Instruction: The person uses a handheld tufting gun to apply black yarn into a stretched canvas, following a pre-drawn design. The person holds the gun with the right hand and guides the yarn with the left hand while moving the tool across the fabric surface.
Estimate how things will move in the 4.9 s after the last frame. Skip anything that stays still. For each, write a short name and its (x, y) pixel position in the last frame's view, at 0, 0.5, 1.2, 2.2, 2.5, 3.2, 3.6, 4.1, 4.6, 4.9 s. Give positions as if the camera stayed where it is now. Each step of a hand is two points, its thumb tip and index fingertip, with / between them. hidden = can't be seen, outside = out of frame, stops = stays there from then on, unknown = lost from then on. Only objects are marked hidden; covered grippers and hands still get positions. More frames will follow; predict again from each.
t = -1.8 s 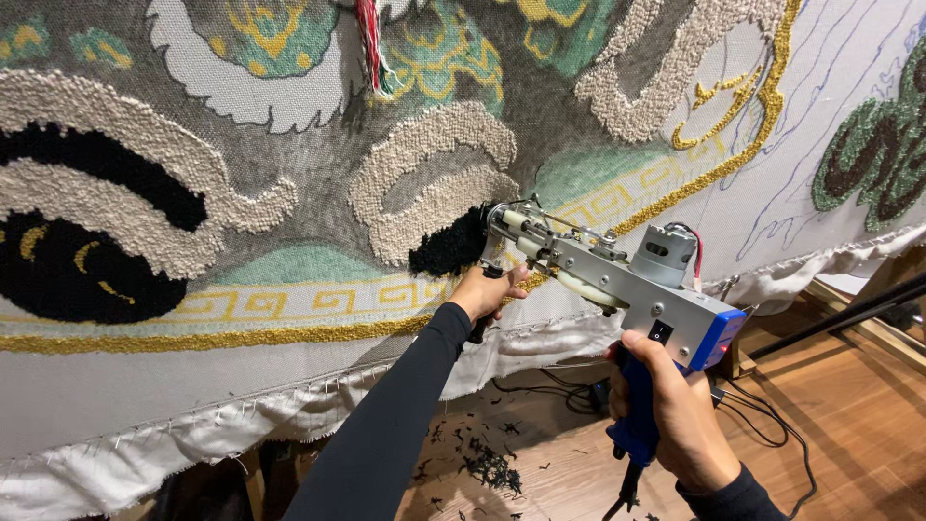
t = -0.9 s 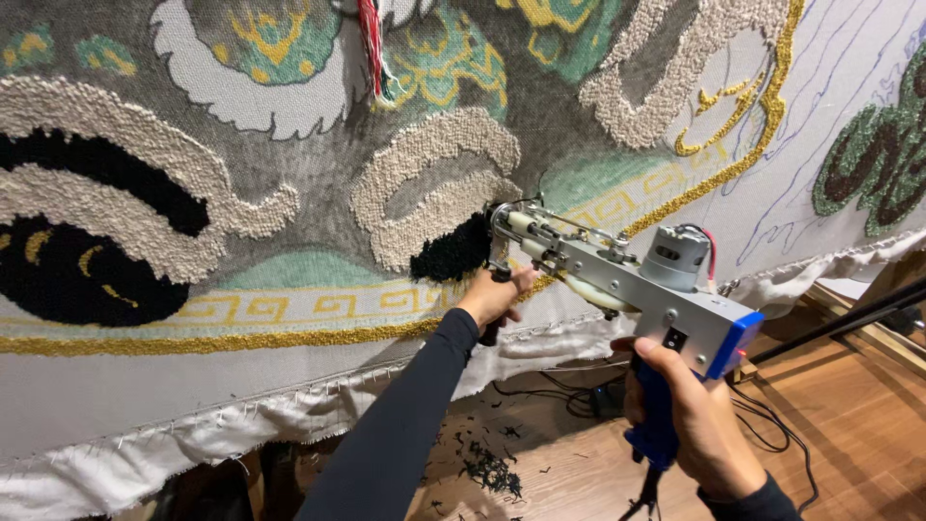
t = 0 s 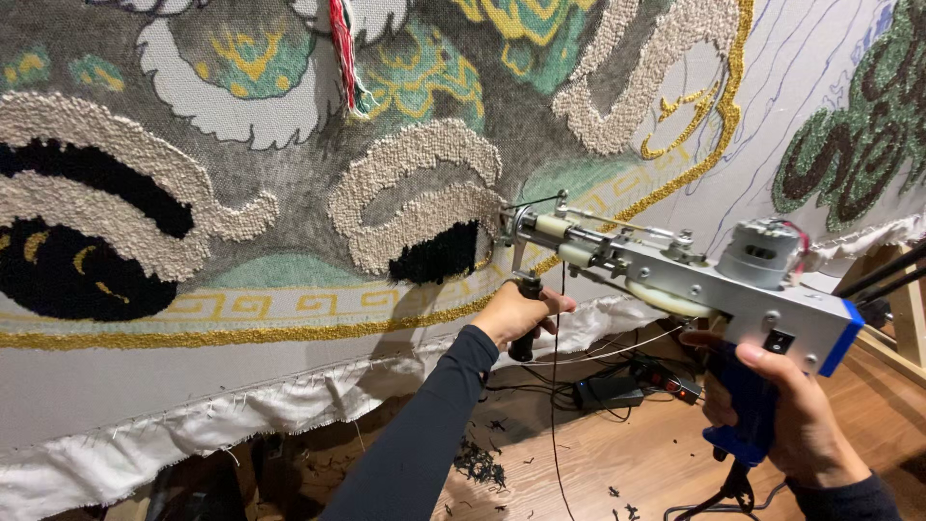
silver and blue tufting gun: (723, 298) (677, 313) (648, 307) (617, 304) (637, 302) (652, 303) (642, 300) (603, 305) (587, 310) (589, 307)
left hand: (571, 303)/(571, 307) (548, 322)/(559, 324) (542, 331)/(544, 338) (523, 309)/(525, 322) (530, 316)/(538, 318) (536, 332)/(543, 336) (532, 322)/(533, 330) (515, 305)/(517, 319) (501, 303)/(501, 320) (501, 297)/(498, 311)
right hand: (746, 348)/(687, 339) (699, 357)/(685, 382) (666, 347)/(648, 366) (626, 343)/(623, 362) (656, 345)/(650, 363) (674, 339)/(649, 352) (662, 338)/(642, 356) (609, 345)/(611, 361) (584, 353)/(580, 370) (584, 350)/(580, 366)

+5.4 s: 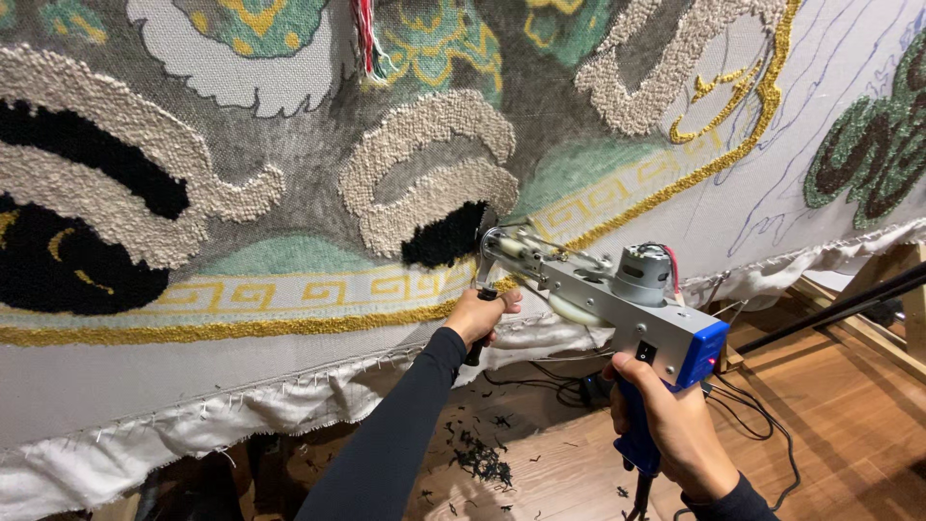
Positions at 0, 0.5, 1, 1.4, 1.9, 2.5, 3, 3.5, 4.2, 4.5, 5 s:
silver and blue tufting gun: (622, 307) (634, 301) (635, 297) (639, 290) (639, 287) (640, 285) (676, 286) (767, 298) (716, 322) (708, 319) (695, 314)
left hand: (519, 289)/(513, 306) (524, 284)/(518, 299) (522, 277)/(519, 293) (524, 268)/(513, 293) (524, 262)/(516, 282) (522, 258)/(514, 278) (547, 271)/(542, 261) (587, 286)/(593, 291) (574, 330)/(579, 333) (568, 331)/(576, 332) (564, 324)/(562, 326)
right hand: (622, 358)/(614, 376) (630, 352)/(622, 370) (632, 347)/(620, 364) (633, 343)/(619, 357) (634, 338)/(618, 353) (633, 338)/(620, 355) (683, 340)/(676, 374) (798, 362)/(718, 346) (745, 375)/(735, 417) (737, 372)/(726, 408) (721, 364)/(711, 404)

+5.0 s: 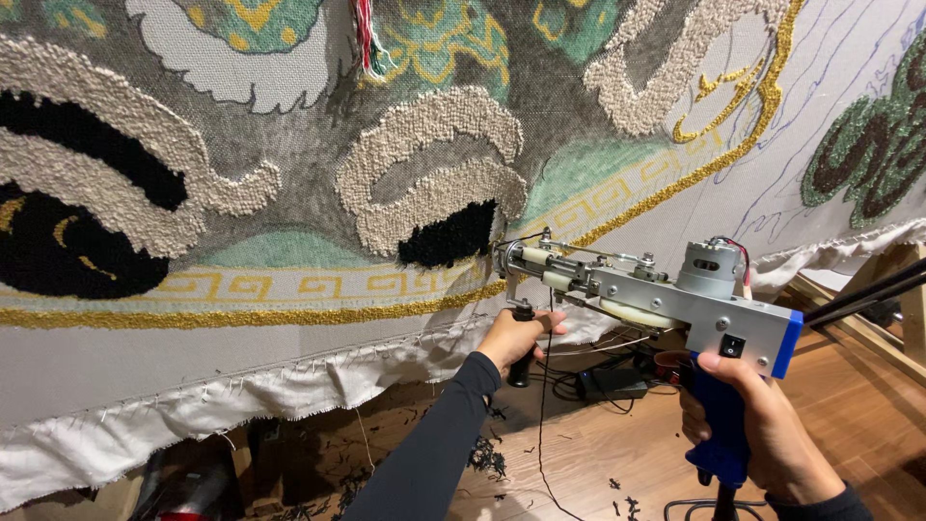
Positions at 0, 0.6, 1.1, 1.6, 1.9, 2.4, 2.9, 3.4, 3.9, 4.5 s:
silver and blue tufting gun: (686, 307) (630, 302) (629, 306) (632, 301) (631, 297) (634, 287) (638, 275) (643, 272) (657, 273) (788, 295)
left hand: (558, 316)/(557, 318) (531, 297)/(531, 304) (520, 289)/(519, 307) (521, 281)/(512, 304) (522, 277)/(513, 302) (520, 267)/(514, 289) (522, 257)/(511, 282) (522, 254)/(507, 279) (535, 260)/(532, 259) (601, 280)/(608, 286)
right hand: (708, 354)/(699, 393) (640, 354)/(642, 372) (629, 352)/(624, 378) (627, 349)/(615, 368) (628, 344)/(614, 364) (628, 338)/(618, 356) (629, 323)/(615, 345) (632, 324)/(622, 345) (658, 330)/(648, 362) (820, 363)/(755, 358)

